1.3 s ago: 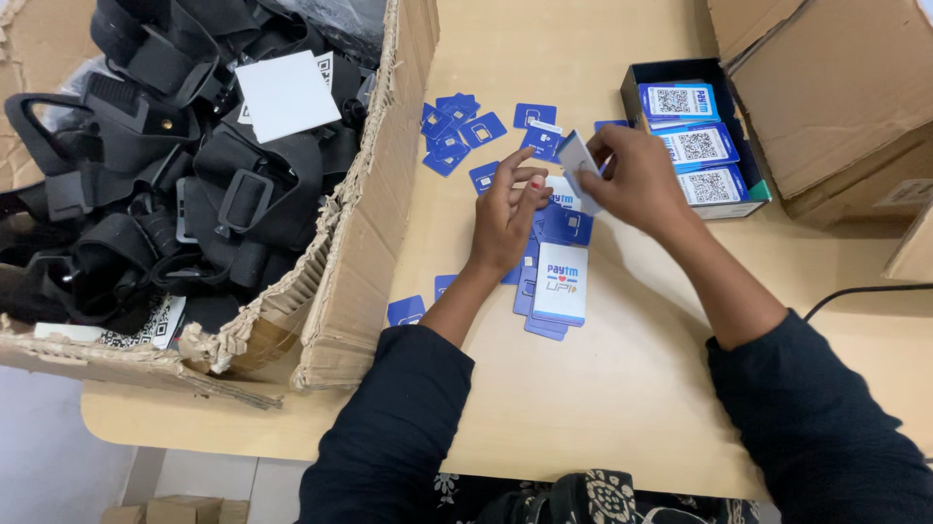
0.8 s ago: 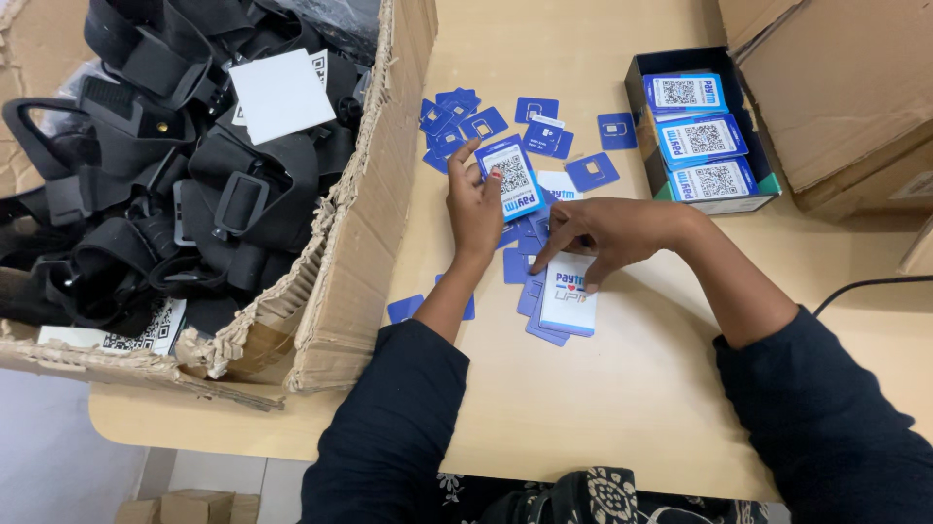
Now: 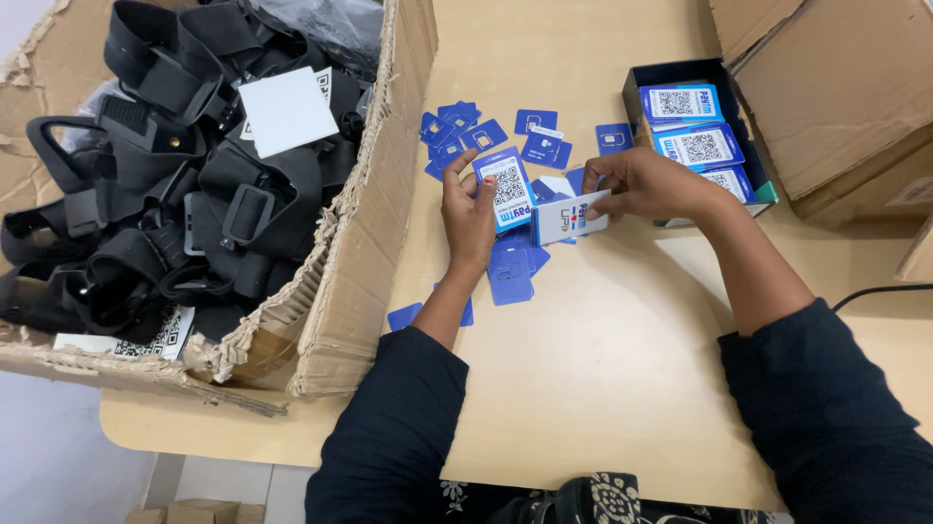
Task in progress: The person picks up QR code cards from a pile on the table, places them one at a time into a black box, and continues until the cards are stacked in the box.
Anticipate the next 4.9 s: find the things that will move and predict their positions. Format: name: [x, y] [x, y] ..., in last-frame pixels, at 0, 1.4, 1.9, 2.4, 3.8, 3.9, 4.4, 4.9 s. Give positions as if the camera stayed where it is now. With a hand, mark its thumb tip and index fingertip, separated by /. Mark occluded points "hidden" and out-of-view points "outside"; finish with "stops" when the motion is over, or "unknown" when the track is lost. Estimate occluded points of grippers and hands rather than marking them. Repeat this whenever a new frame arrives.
Paytm QR card stack: [506, 189] [516, 198] [514, 203] [520, 196] [536, 203] [519, 199] [522, 202] [524, 207]
Paytm QR card: [571, 218] [572, 153] [537, 191] [557, 167] [536, 190] [511, 187] [515, 193] [519, 196]
Paytm QR card: [557, 189] [557, 189] [557, 189] [557, 189] [557, 189] [576, 240] [594, 200] [585, 198]
left hand: [492, 177]/[475, 151] [500, 180]/[491, 152] [527, 191]/[507, 153] [511, 178]/[508, 157] [512, 180]/[505, 162] [498, 172]/[491, 154] [503, 185]/[484, 152] [508, 179]/[499, 150]
right hand: [589, 216]/[585, 202] [599, 152]/[588, 146] [566, 187]/[539, 180] [571, 162]/[573, 128] [547, 172]/[555, 167] [570, 238]/[557, 201] [603, 198]/[597, 178] [567, 199]/[531, 203]

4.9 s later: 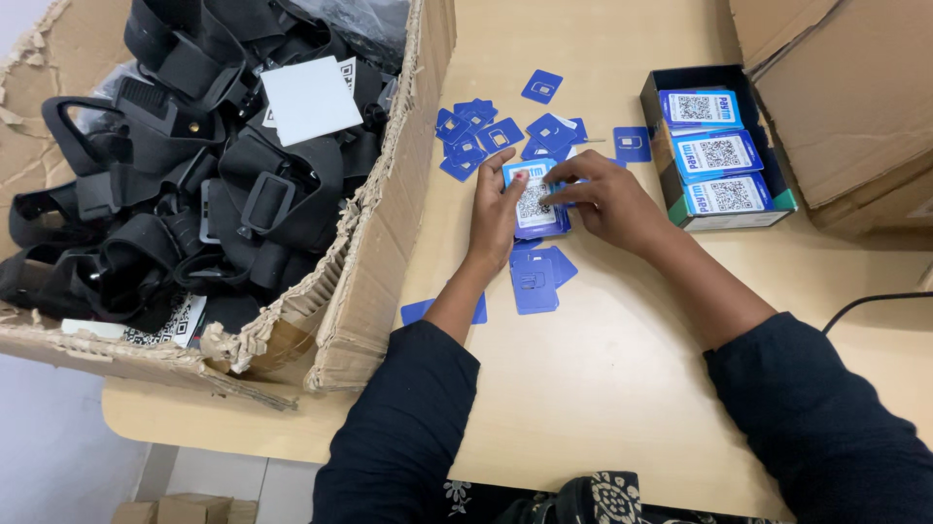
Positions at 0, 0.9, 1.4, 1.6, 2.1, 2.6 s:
Paytm QR card stack: [536, 207] [511, 189] [525, 194] stops
Paytm QR card: [532, 195] [502, 180] [516, 186] [517, 187] [515, 188] hidden
Paytm QR card: [600, 200] [584, 195] [628, 148] [607, 135] [550, 159] [535, 176]
left hand: [521, 178]/[513, 149] [494, 178]/[474, 152] [512, 182]/[494, 150] [515, 183]/[497, 150] [508, 180]/[494, 148] [508, 173]/[498, 146]
right hand: [582, 200]/[546, 202] [587, 241]/[579, 162] [620, 158]/[629, 127] [618, 147]/[605, 129] [576, 174]/[562, 162] [548, 187]/[558, 158]

